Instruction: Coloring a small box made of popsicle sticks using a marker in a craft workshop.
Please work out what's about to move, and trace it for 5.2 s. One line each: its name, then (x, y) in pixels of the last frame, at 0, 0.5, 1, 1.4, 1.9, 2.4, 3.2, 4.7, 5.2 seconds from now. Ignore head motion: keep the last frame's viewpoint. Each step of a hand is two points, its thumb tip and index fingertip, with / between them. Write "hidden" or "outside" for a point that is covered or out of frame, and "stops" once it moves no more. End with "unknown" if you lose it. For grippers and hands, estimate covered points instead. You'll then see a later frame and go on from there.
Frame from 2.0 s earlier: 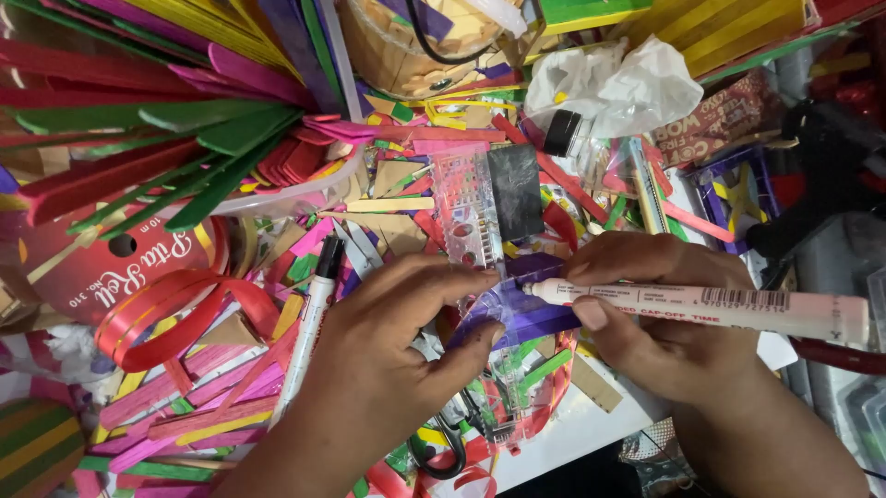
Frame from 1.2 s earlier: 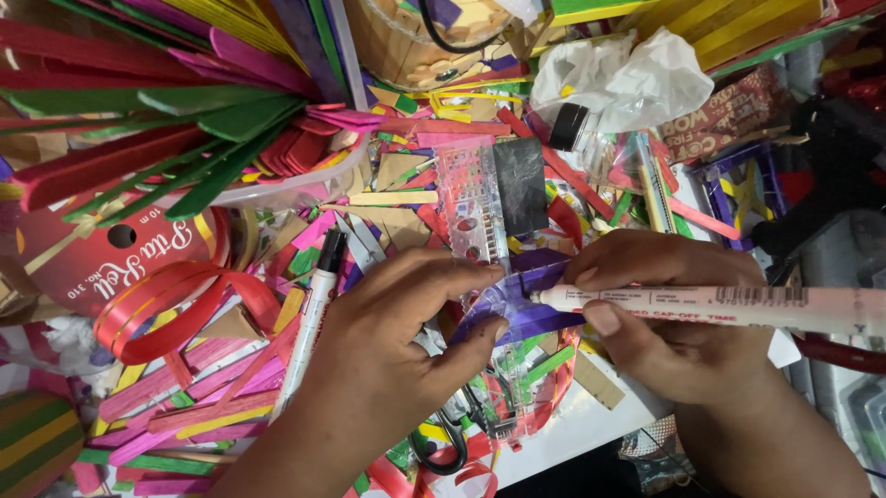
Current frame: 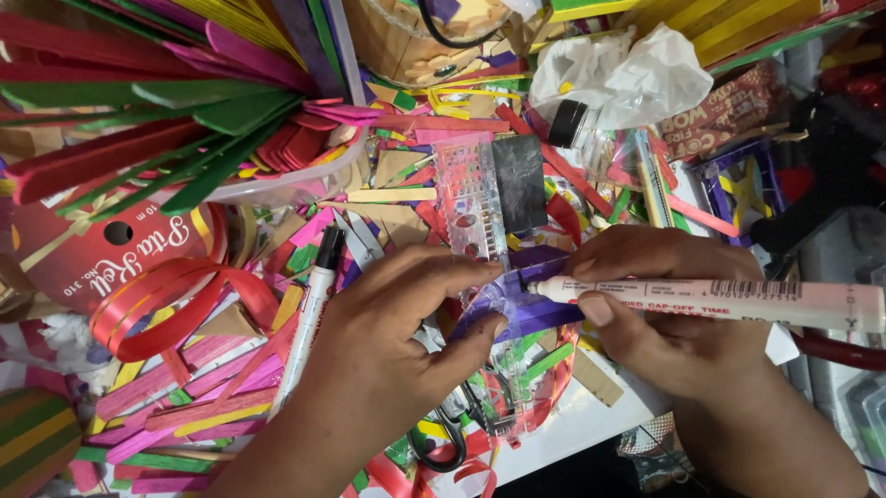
purple popsicle-stick box: (526, 297) (528, 299) (532, 301) (574, 306) (534, 379) (502, 283) (490, 210) stops
uncapped white Boardmarker pen: (709, 299) (712, 303) (620, 272) (727, 289) (668, 380) (858, 398) (738, 317) (725, 323) (714, 332)
clear plastic ruler: (487, 279) (486, 279) (451, 261) (447, 228) (428, 121) stops
left hand: (496, 315)/(497, 272) (496, 318)/(495, 270) (431, 312)/(460, 274) (432, 320)/(469, 276) (531, 374)/(552, 288) (460, 295)/(472, 162) (452, 231)/(478, 119) (456, 231)/(471, 122) (452, 225)/(466, 118)
right hand: (586, 294)/(580, 274) (609, 303)/(583, 275) (562, 341)/(558, 277) (615, 352)/(654, 301) (566, 431)/(582, 416) (699, 392)/(730, 374) (584, 311)/(582, 255) (568, 319)/(560, 264) (561, 334)/(548, 289)

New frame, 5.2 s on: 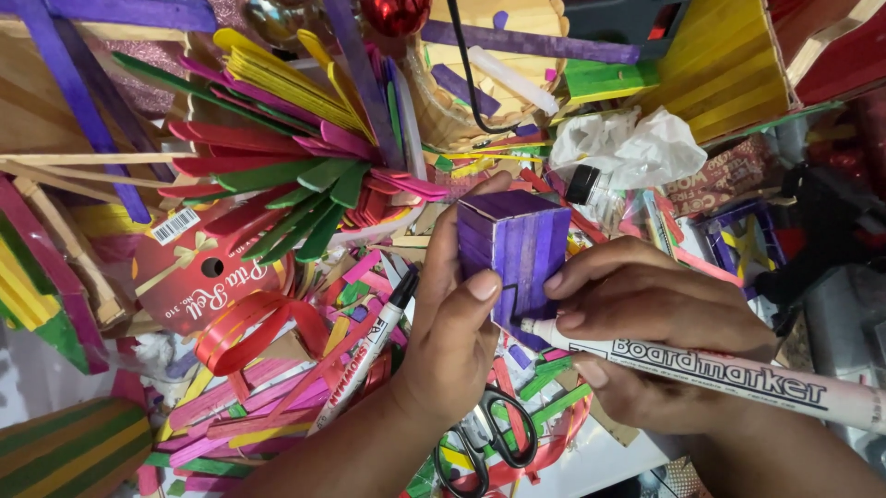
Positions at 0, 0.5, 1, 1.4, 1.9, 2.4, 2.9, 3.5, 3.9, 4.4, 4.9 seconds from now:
purple popsicle-stick box: (514, 260) (513, 259) (515, 260) (515, 261) (516, 261) (518, 263) (521, 263) (529, 266) stops
left hand: (488, 273)/(497, 184) (487, 271)/(503, 183) (488, 270)/(502, 184) (490, 270)/(505, 183) (489, 271)/(507, 185) (493, 275)/(510, 185) (498, 272)/(513, 191) (510, 273)/(520, 190) stops

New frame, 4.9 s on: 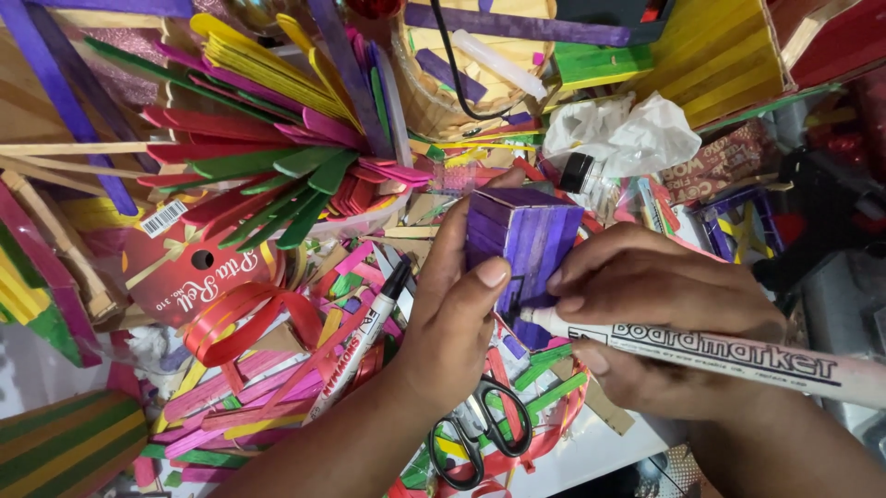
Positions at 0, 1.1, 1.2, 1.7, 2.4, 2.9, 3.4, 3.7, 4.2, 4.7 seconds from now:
uncapped white Boardmarker pen: (706, 353) (714, 345) (710, 354) (709, 360) (709, 354) (712, 355) (715, 351) (718, 349) (724, 344) (724, 344)
right hand: (576, 358)/(568, 308) (585, 339)/(588, 288) (579, 358)/(574, 308) (572, 366)/(564, 314) (575, 355)/(567, 303) (576, 357)/(568, 304) (578, 348)/(574, 298) (578, 345)/(579, 294) (591, 341)/(587, 291) (586, 342)/(586, 293)

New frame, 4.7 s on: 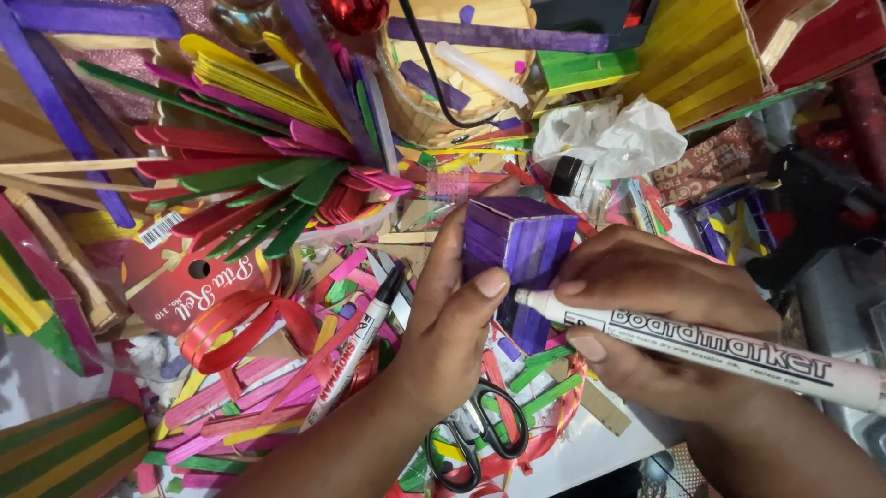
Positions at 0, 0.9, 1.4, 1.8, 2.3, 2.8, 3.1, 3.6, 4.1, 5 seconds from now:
uncapped white Boardmarker pen: (703, 343) (705, 350) (712, 343) (708, 345) (712, 343) (712, 344) (703, 361) (698, 370) (698, 366) (708, 351)
right hand: (571, 344)/(569, 295) (571, 350)/(565, 301) (583, 336)/(576, 292) (580, 344)/(572, 294) (582, 336)/(577, 296) (583, 336)/(578, 296) (568, 360)/(560, 317) (561, 371)/(549, 327) (559, 371)/(547, 326) (578, 344)/(572, 299)

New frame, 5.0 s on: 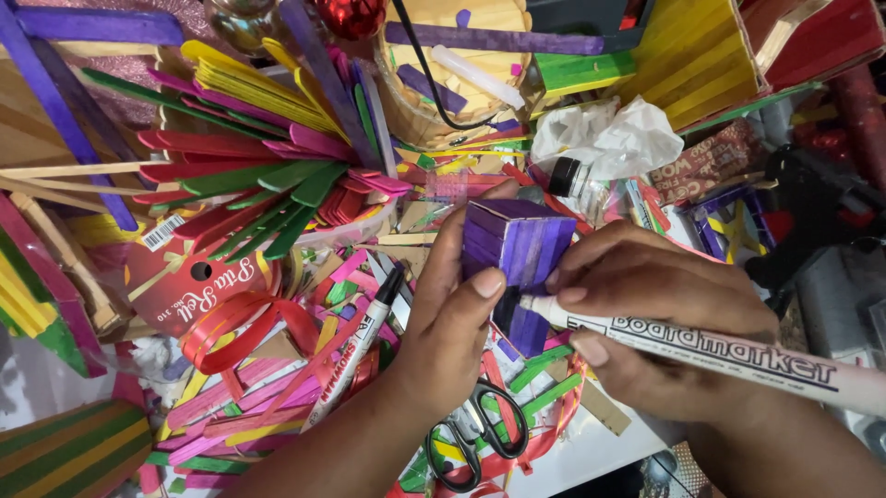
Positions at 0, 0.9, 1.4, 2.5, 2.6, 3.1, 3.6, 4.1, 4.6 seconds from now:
purple popsicle-stick box: (518, 270) (518, 268) (548, 273) (538, 244) (539, 245) (537, 244) (540, 241) (543, 254) (524, 240)
uncapped white Boardmarker pen: (703, 349) (697, 368) (699, 266) (731, 363) (730, 362) (726, 361) (689, 364) (730, 291) (681, 293)
left hand: (497, 275)/(507, 194) (496, 271)/(508, 194) (428, 264)/(531, 217) (530, 282)/(503, 211) (531, 282)/(506, 209) (534, 284)/(503, 205) (541, 289)/(502, 207) (518, 286)/(482, 191) (537, 303)/(498, 202)
right hand: (575, 342)/(569, 298) (562, 367)/(550, 331) (596, 282)/(631, 195) (623, 322)/(640, 276) (619, 318)/(637, 279) (618, 319)/(630, 273) (587, 343)/(600, 285) (626, 279)/(669, 208) (573, 305)/(618, 214)

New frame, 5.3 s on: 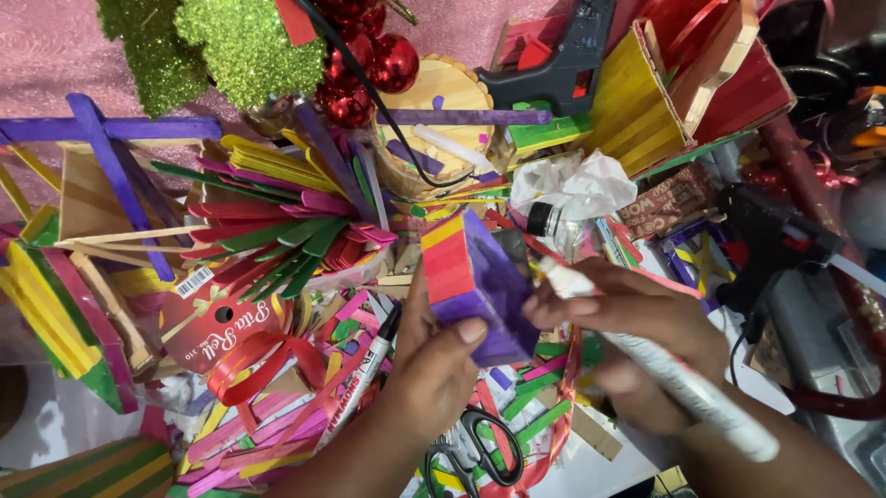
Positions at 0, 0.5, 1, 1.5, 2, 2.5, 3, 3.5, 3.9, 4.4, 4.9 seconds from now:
purple popsicle-stick box: (479, 288) (497, 306) (563, 319) (548, 311) (506, 300) (508, 310) (512, 309) stops
uncapped white Boardmarker pen: (658, 360) (679, 328) (692, 271) (684, 278) (741, 345) (697, 405) (679, 405) (677, 404) (686, 403) (694, 403) (702, 405)
left hand: (482, 328)/(461, 238) (521, 356)/(493, 239) (551, 348)/(554, 274) (536, 344)/(536, 258) (475, 325)/(501, 256) (474, 330)/(517, 273) (481, 332)/(516, 271) (482, 330)/(509, 263) (480, 335)/(502, 266) (477, 336)/(505, 268) (479, 336)/(525, 284)
right hand: (606, 382)/(553, 314) (631, 305)/(611, 245) (629, 264)/(636, 199) (624, 295)/(634, 205) (731, 375)/(683, 273) (585, 400)/(573, 348) (564, 408)/(563, 355) (561, 402)/(558, 352) (565, 402)/(560, 353) (577, 400)/(566, 351) (585, 401)/(569, 355)

